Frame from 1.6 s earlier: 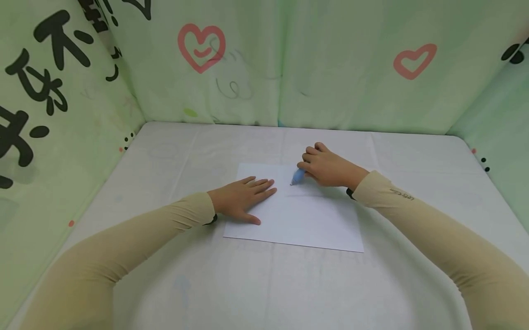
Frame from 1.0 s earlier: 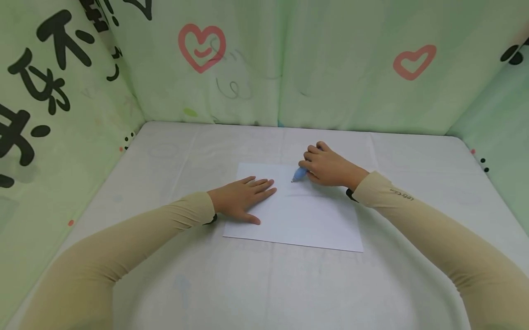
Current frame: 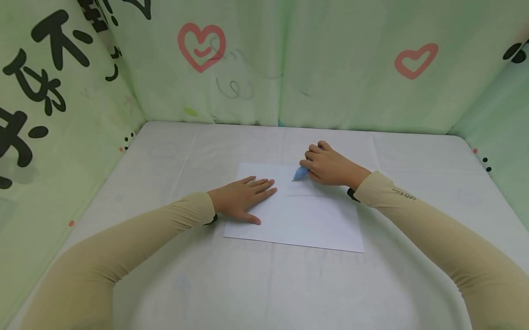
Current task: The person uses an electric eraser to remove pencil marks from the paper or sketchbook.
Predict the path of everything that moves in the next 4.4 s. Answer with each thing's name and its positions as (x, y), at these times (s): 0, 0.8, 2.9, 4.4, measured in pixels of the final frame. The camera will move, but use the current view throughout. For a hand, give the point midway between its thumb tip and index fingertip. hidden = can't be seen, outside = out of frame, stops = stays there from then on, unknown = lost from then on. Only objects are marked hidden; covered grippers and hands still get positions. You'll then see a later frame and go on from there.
blue electric eraser: (302, 171) (300, 174) (296, 177) (327, 181)
right hand: (312, 168) (310, 170) (305, 172) (337, 177)

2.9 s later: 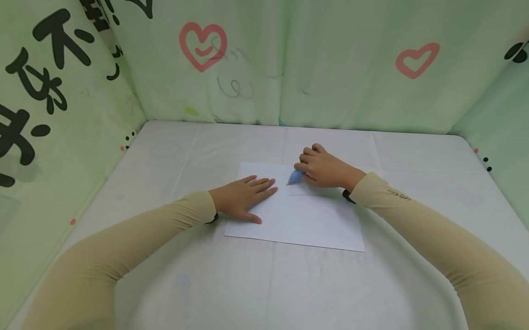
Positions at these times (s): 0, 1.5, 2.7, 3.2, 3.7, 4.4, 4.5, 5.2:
blue electric eraser: (297, 176) (327, 181) (356, 190) (353, 189) stops
right hand: (306, 172) (338, 177) (365, 187) (363, 186) (361, 186) stops

